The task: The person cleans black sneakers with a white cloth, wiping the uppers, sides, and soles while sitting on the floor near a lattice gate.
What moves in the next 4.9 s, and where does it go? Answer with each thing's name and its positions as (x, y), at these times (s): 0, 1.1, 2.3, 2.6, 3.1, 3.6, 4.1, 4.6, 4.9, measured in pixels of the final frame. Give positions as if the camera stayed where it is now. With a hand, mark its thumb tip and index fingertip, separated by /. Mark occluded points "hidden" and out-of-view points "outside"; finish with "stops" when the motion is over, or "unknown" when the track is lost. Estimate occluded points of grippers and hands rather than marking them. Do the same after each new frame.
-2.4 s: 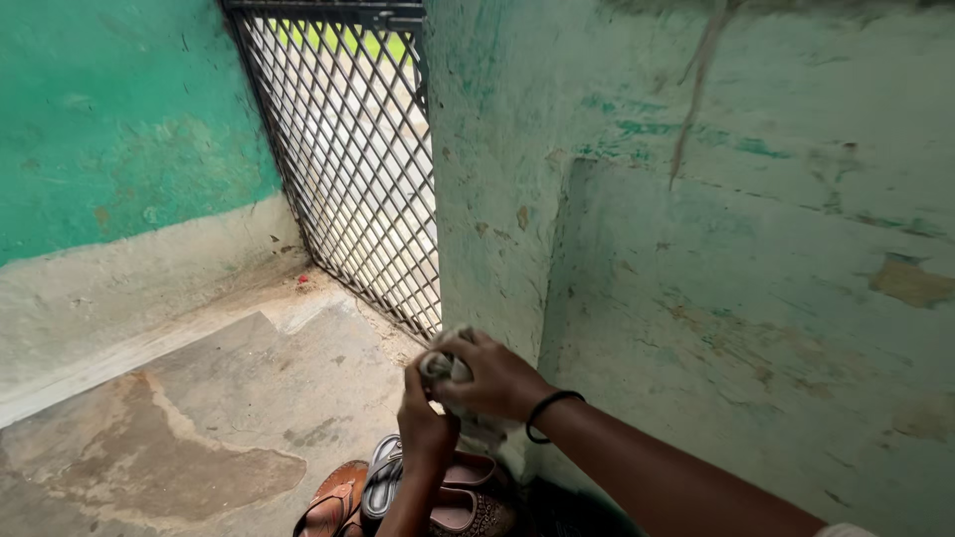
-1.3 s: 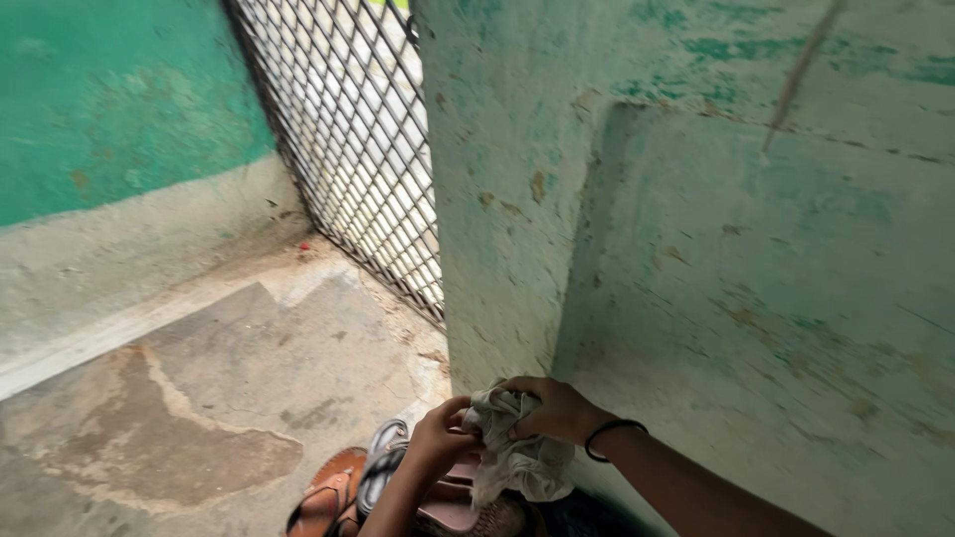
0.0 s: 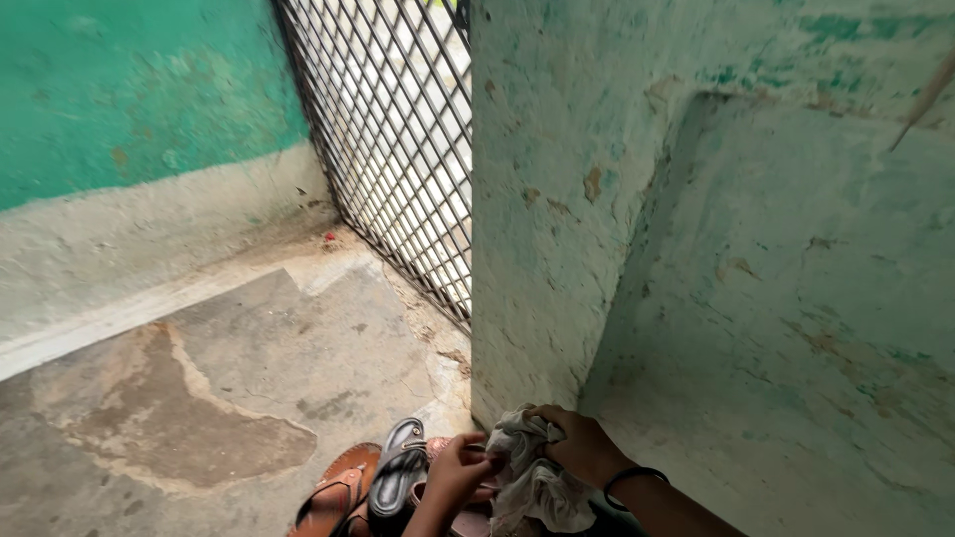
white cloth: (530, 474) (599, 524) (592, 519) (587, 510) (572, 508) (486, 501) (473, 509) stops
black sneaker with cream sole: hidden (541, 485) (540, 485) (508, 497) (484, 503) outside outside outside outside
left hand: (498, 461)/(484, 440) outside/(581, 530) outside outside outside outside outside/(446, 517) (489, 515)/(493, 502) (457, 507)/(478, 513)
right hand: (546, 452)/(528, 416) (613, 508)/(578, 482) (603, 513)/(579, 486) (598, 505)/(578, 478) (594, 496)/(566, 471) (504, 486)/(487, 458) (488, 507)/(475, 474) (482, 513)/(463, 480) (493, 505)/(471, 473)

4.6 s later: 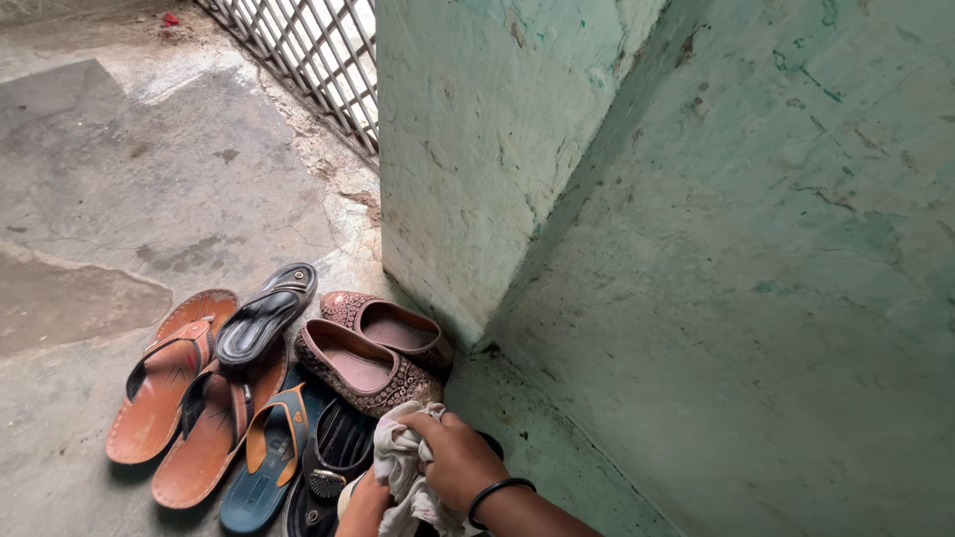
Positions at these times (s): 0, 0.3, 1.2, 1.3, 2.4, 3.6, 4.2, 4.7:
white cloth: (406, 465) (415, 462) (419, 439) (426, 415) (426, 379) (473, 435) (562, 464) (564, 469)
black sneaker with cream sole: outside outside outside outside outside outside (402, 531) (393, 499)
black sneaker with cream sole: (425, 480) (394, 478) (421, 424) (418, 416) (466, 303) (455, 377) (480, 471) (468, 471)
left hand: (430, 440)/(435, 425) (393, 430)/(417, 434) (400, 440)/(396, 427) (407, 430)/(396, 418) (379, 344)/(415, 290) (422, 436)/(338, 410) outside/(422, 524) (412, 506)/(410, 475)
right hand: (426, 463)/(402, 422) (441, 452)/(413, 413) (458, 436)/(430, 383) (449, 404)/(427, 359) (406, 426)/(403, 322) (478, 404)/(459, 382) (491, 469)/(486, 465) (483, 482)/(482, 483)

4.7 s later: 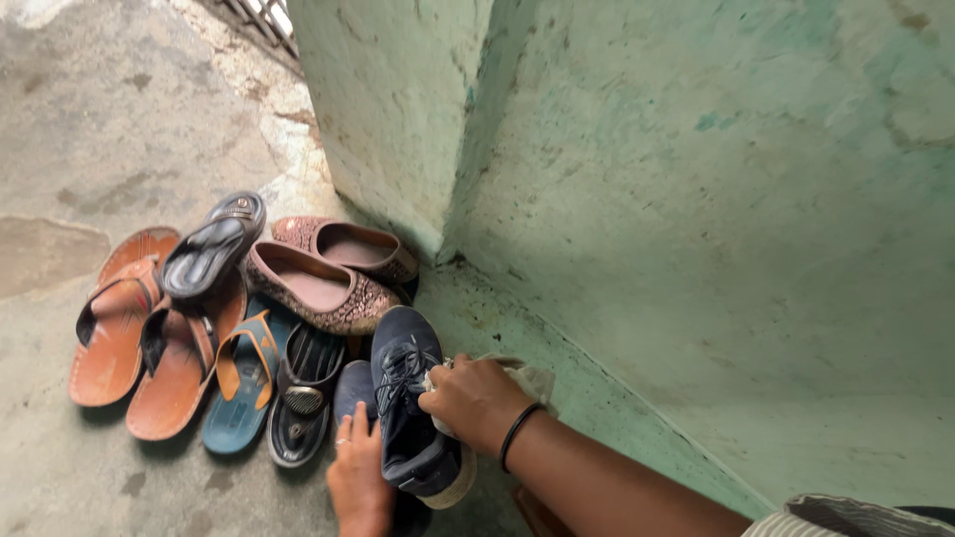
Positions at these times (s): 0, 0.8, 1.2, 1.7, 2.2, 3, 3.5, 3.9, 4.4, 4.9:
white cloth: (519, 385) (803, 200) hidden hidden hidden hidden hidden hidden hidden hidden
black sneaker with cream sole: (373, 440) (436, 238) (493, 118) hidden hidden hidden hidden hidden hidden hidden
black sneaker with cream sole: (415, 403) (664, 260) hidden hidden hidden hidden hidden hidden hidden hidden
left hand: (386, 442)/(380, 416) (430, 239)/(461, 212) (521, 23)/outside unknown
right hand: (442, 410)/(443, 411) (683, 268)/(655, 246) unknown

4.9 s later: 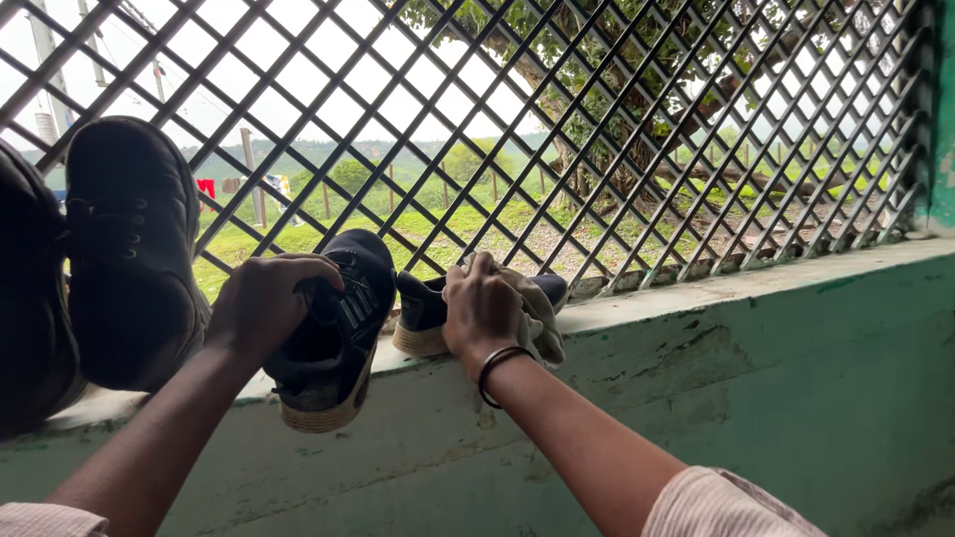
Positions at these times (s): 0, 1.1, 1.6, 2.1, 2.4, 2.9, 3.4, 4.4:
white cloth: (534, 313) (442, 324) (427, 346) (368, 371) (365, 366) (349, 374) (376, 381) (359, 341)
black sneaker with cream sole: (337, 331) (324, 329) (308, 335) (319, 319) (326, 314) (320, 295) (312, 314) (275, 386)
left hand: (305, 288)/(338, 279) (285, 313)/(269, 314) (279, 329)/(273, 332) (298, 320)/(283, 302) (319, 324)/(306, 329) (305, 283)/(312, 312) (292, 292)/(312, 291) (208, 299)/(306, 293)
right hand: (455, 302)/(462, 287) (447, 264)/(440, 274) (412, 312)/(408, 290) (322, 341)/(366, 278) (338, 322)/(369, 277) (323, 350)/(358, 300) (335, 346)/(327, 314) (346, 344)/(328, 289)

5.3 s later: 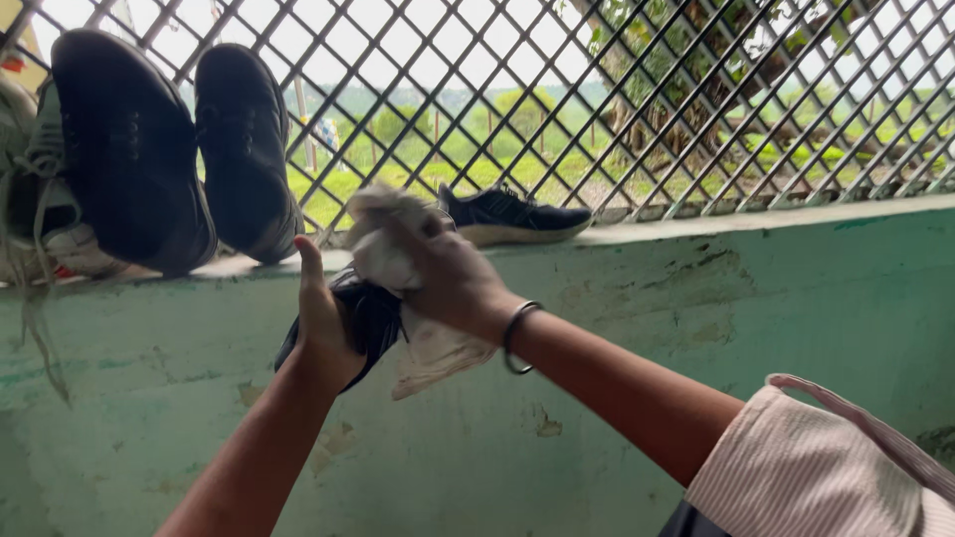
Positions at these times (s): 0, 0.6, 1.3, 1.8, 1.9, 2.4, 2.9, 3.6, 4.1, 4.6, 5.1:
white cloth: (406, 283) (406, 242) (416, 237) (428, 227) (415, 232) (453, 221) (392, 252) (435, 227) (339, 271) (318, 273) (374, 245)
black sneaker with cream sole: (363, 316) (390, 312) (342, 307) (362, 308) (358, 308) (382, 296) (351, 306) (363, 299) (333, 308) (336, 312) (343, 307)
left hand: (293, 241)/(399, 243) (315, 237)/(426, 241) (404, 320)/(399, 291) (410, 330)/(398, 283) (414, 332)/(403, 287) (432, 321)/(428, 279) (422, 321)/(422, 281) (420, 319)/(411, 279) (408, 312)/(397, 268) (413, 315)/(398, 267) (412, 326)/(398, 284)
right hand: (391, 288)/(380, 200) (413, 282)/(388, 250) (407, 260)/(402, 210) (428, 262)/(410, 230) (411, 258)/(395, 241) (449, 239)/(437, 227) (399, 282)/(378, 257) (442, 267)/(419, 234) (365, 296)/(324, 291) (357, 320)/(322, 308) (384, 283)/(368, 263)

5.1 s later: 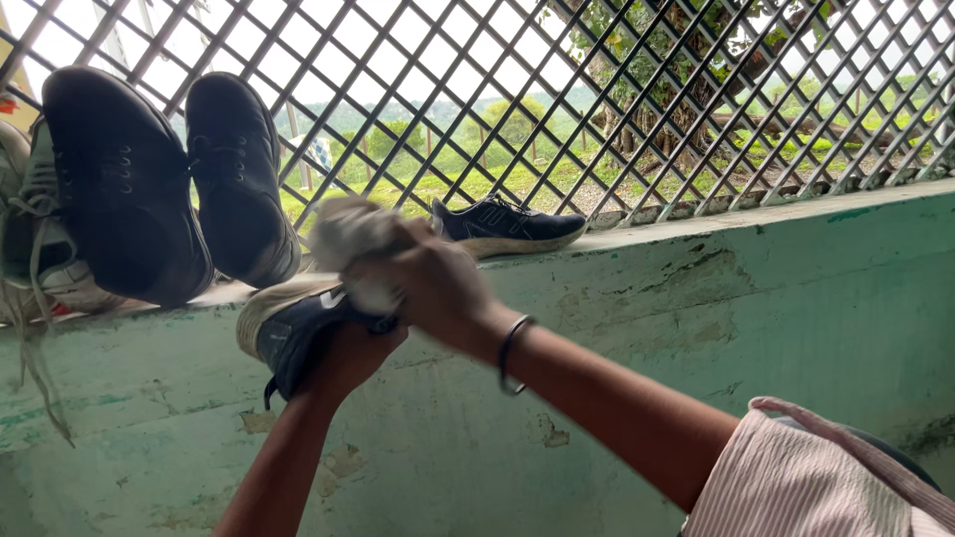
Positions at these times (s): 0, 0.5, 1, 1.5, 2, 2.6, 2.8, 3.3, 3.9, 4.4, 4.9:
white cloth: (358, 251) (393, 224) (381, 214) (352, 266) (335, 325) (370, 282) (364, 300) (399, 251) (404, 263) (448, 217) (439, 232)
black sneaker with cream sole: (331, 316) (335, 308) (347, 306) (355, 326) (337, 300) (358, 310) (349, 312) (382, 321) (385, 331) (406, 321) (402, 327)
left hand: (403, 333)/(388, 291) (400, 323)/(390, 290) (388, 309)/(379, 290) (330, 292)/(355, 273) (297, 283)/(328, 266) (325, 288)/(348, 268) (315, 294)/(343, 277) (361, 287)/(381, 273) (372, 290)/(387, 274) (402, 300)/(410, 292) (402, 307)/(412, 292)
right hand: (371, 289)/(353, 269) (405, 261)/(380, 233) (401, 258)/(375, 222) (370, 297)/(341, 280) (371, 361)/(337, 334) (405, 319)/(374, 280) (400, 330)/(366, 297) (421, 294)/(410, 246) (421, 314)/(402, 251) (461, 258)/(447, 200) (439, 267)/(442, 218)

